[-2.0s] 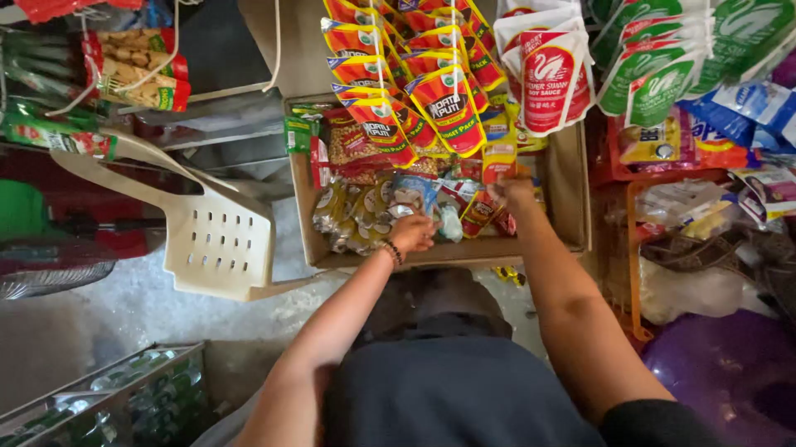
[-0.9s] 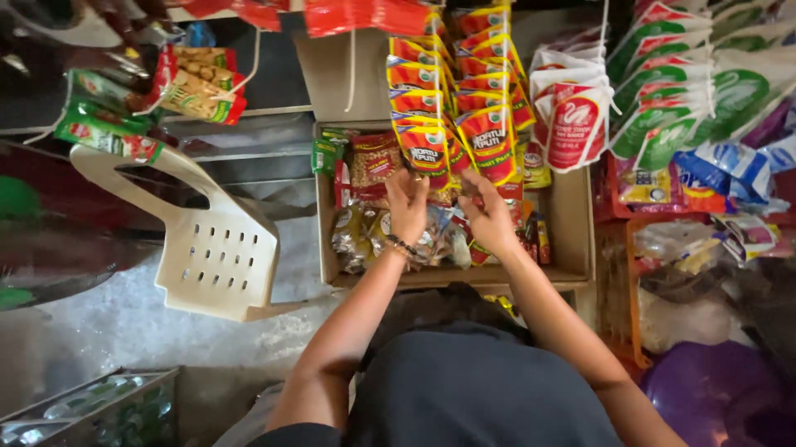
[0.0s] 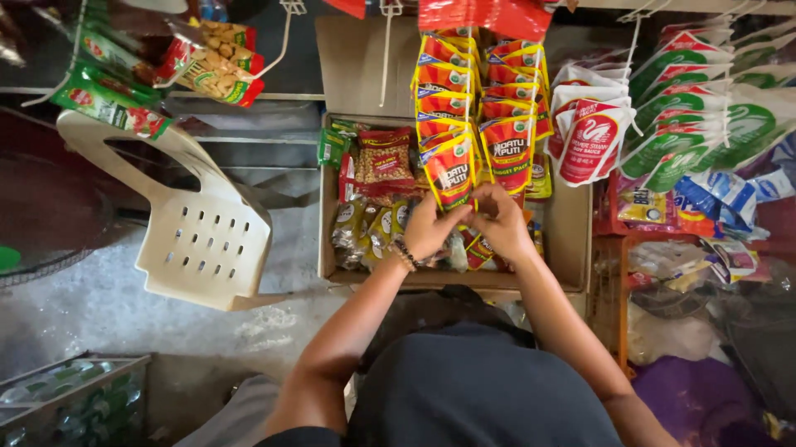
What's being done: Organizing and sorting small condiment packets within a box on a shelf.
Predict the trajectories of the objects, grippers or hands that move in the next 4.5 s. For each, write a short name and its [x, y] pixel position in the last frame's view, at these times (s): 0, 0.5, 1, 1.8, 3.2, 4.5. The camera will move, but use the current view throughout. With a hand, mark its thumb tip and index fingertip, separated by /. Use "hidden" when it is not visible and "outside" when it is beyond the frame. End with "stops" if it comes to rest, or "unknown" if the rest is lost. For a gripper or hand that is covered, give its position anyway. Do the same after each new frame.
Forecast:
white wire display hook: hidden hidden hidden hidden [579, 218] [546, 245]
red and yellow Datu Puti pouch: [450, 171] [462, 214] [469, 277] [501, 261] [485, 236] [485, 236]
left hand: [465, 207]/[457, 187] [476, 249]/[471, 234] [474, 283]/[470, 287] [468, 305]/[467, 303] [428, 245]/[425, 230] [432, 249]/[424, 225]
right hand: [468, 215]/[476, 192] [474, 259]/[479, 236] [472, 288]/[469, 287] [474, 257]/[474, 243] [582, 236]/[579, 234] [589, 278]/[590, 268]

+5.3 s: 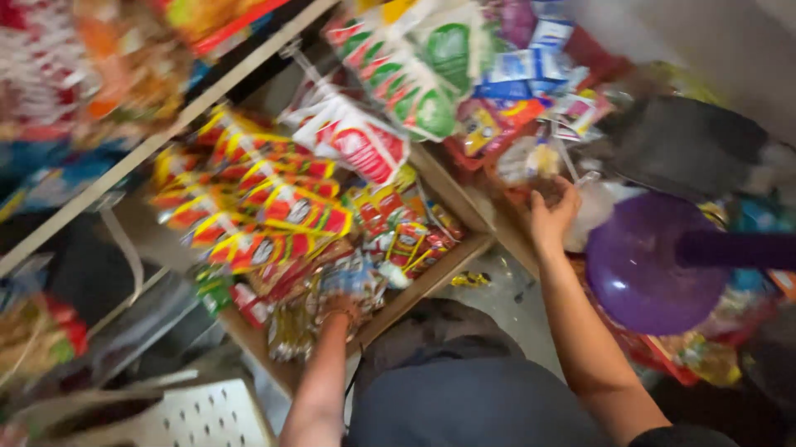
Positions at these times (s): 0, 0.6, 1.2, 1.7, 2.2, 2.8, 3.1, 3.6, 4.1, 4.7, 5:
red and yellow Datu Puti pouch: [255, 248] [255, 248] [249, 277] [264, 318] [389, 295] [411, 263] [406, 263] [406, 263] [406, 263] hidden hidden
red and yellow Datu Puti pouch: [221, 227] [221, 227] [221, 227] [221, 227] [221, 227] [221, 227] [221, 227] [221, 227] [236, 247] [262, 286] [313, 291]
left hand: [375, 300]/[360, 288] [295, 271]/[281, 266] [248, 287]/[254, 285] [254, 330]/[255, 326] [381, 298]/[381, 297] [412, 297]/[405, 281] [405, 303]/[405, 297] [281, 276]/[285, 265] [239, 270]/[229, 251] [273, 305]/[258, 288] [315, 308]/[314, 294]
right hand: [537, 192]/[559, 177] [311, 266]/[306, 235] [252, 303]/[242, 288] [261, 345]/[249, 318] [386, 307]/[384, 307] [416, 276]/[412, 271] [406, 284]/[402, 276] [295, 277]/[281, 254] [256, 282]/[238, 240] [278, 314]/[266, 292] [323, 312]/[319, 298]

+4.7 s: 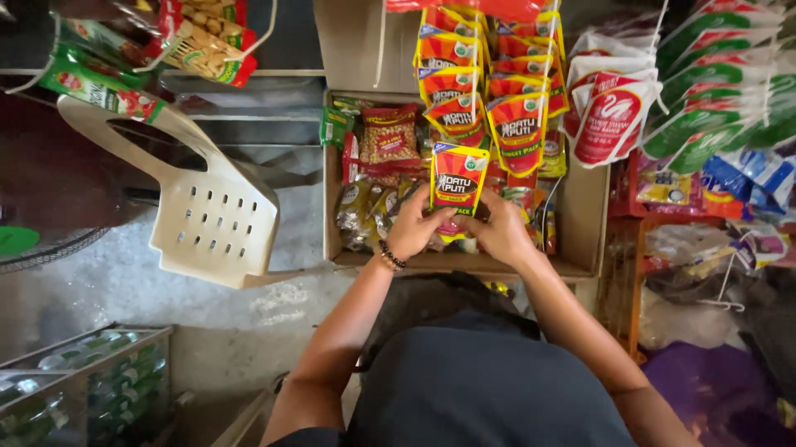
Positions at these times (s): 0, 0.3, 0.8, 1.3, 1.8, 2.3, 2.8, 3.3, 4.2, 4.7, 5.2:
red and yellow Datu Puti pouch: [456, 186] [468, 219] [510, 253] [520, 235] [523, 235] [523, 235] [523, 235] [523, 235] [523, 235] [523, 235] hidden
red and yellow Datu Puti pouch: [455, 120] [455, 120] [455, 120] [455, 120] [455, 120] [455, 120] [495, 141] [497, 202] [545, 235] [549, 238] [558, 240]
left hand: [452, 209]/[449, 185] [462, 235]/[462, 222] [501, 260]/[502, 256] [519, 244]/[521, 239] [499, 238]/[498, 226] [468, 148]/[449, 129] [479, 129]/[481, 128] [490, 188]/[489, 181] [502, 235]/[501, 234] [521, 232]/[520, 232] [535, 160]/[517, 139]
right hand: [458, 221]/[461, 194] [465, 243]/[465, 228] [507, 270]/[505, 261] [538, 280]/[538, 271] [524, 250]/[525, 235] [520, 164]/[546, 120] [514, 128]/[522, 110] [512, 201]/[523, 181] [536, 233]/[531, 231] [564, 225]/[535, 224] [562, 165]/[590, 142]

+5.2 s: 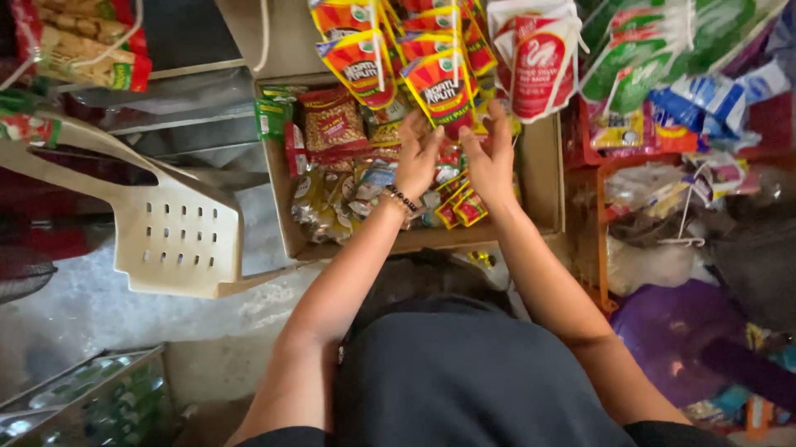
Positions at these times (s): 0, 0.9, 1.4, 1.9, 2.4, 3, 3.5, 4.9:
red and yellow Datu Puti pouch: [442, 92] [436, 129] [446, 167] [473, 203] [493, 196] [500, 189] [505, 183] hidden
left hand: [439, 128]/[421, 107] [451, 171]/[445, 149] [451, 206]/[444, 186] [472, 218]/[469, 215] [474, 220]/[475, 213] [464, 178]/[468, 178] [500, 191]/[496, 188] [480, 224]/[473, 210]
right hand: [466, 130]/[492, 101] [470, 168]/[469, 160] [467, 208]/[468, 203] [473, 232]/[471, 230] [483, 239]/[475, 240] [477, 179]/[478, 169] [513, 200]/[518, 201] [482, 140]/[490, 137]

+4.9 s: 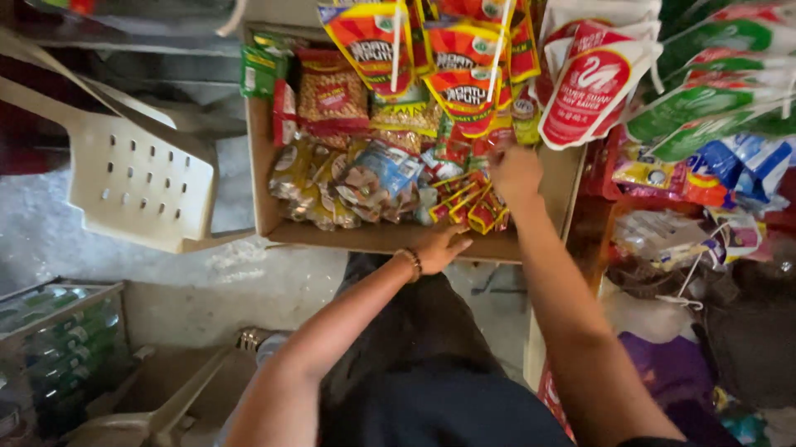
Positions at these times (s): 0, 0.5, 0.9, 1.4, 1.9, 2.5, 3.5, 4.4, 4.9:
red and yellow Datu Puti pouch: [371, 47] [371, 47] [371, 47] [346, 102] [366, 173] [455, 227] hidden hidden hidden
red and yellow Datu Puti pouch: [466, 97] [466, 97] [466, 97] [466, 97] [466, 97] [466, 97] [466, 97] [462, 109] [438, 176]
left hand: [471, 245]/[466, 227] [410, 203]/[412, 186] [327, 113]/[303, 73] [320, 92]/[323, 89] [327, 167]/[327, 158] [453, 226]/[448, 221] [449, 192]/[453, 183] [444, 81]/[444, 69] [426, 137]/[428, 134]
right hand: [489, 155]/[498, 153] [419, 203]/[425, 185] [343, 179]/[389, 64] [355, 127]/[360, 76] [383, 185]/[394, 158] [441, 239]/[437, 234] [458, 208]/[458, 189] [499, 91]/[511, 69] [476, 148]/[481, 145]

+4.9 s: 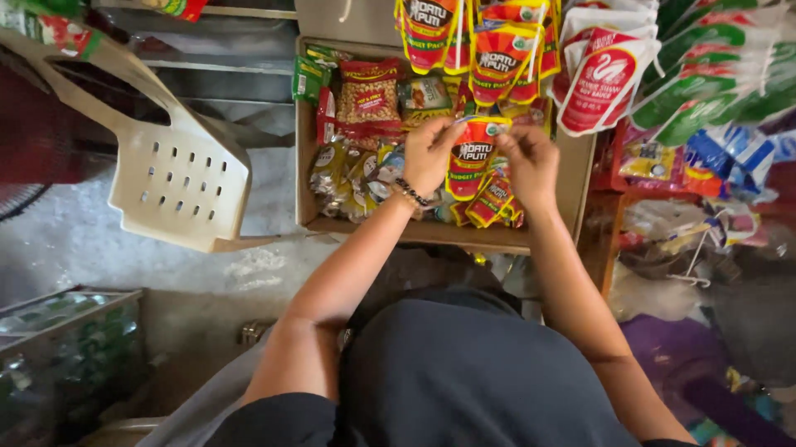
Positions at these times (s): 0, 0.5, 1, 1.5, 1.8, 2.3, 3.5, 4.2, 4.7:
red and yellow Datu Puti pouch: [473, 155] [484, 204] [509, 220] [509, 197] [505, 213] [505, 213] hidden hidden hidden
red and yellow Datu Puti pouch: [498, 65] [498, 65] [498, 65] [498, 65] [498, 65] [515, 87] [515, 176] [524, 221] [506, 191]
left hand: [462, 126]/[463, 125] [479, 175]/[475, 178] [495, 227]/[494, 218] [485, 209]/[483, 211] [500, 159]/[500, 156] [488, 86]/[478, 65] [499, 153]/[495, 159] [505, 229]/[514, 221] [495, 225]/[494, 222]
right hand: [501, 136]/[504, 135] [478, 219]/[473, 216] [500, 242]/[495, 238] [508, 226]/[503, 218] [519, 175]/[516, 160] [523, 110]/[564, 64] [487, 212]/[490, 191] [505, 239]/[500, 235] [513, 225]/[512, 216]

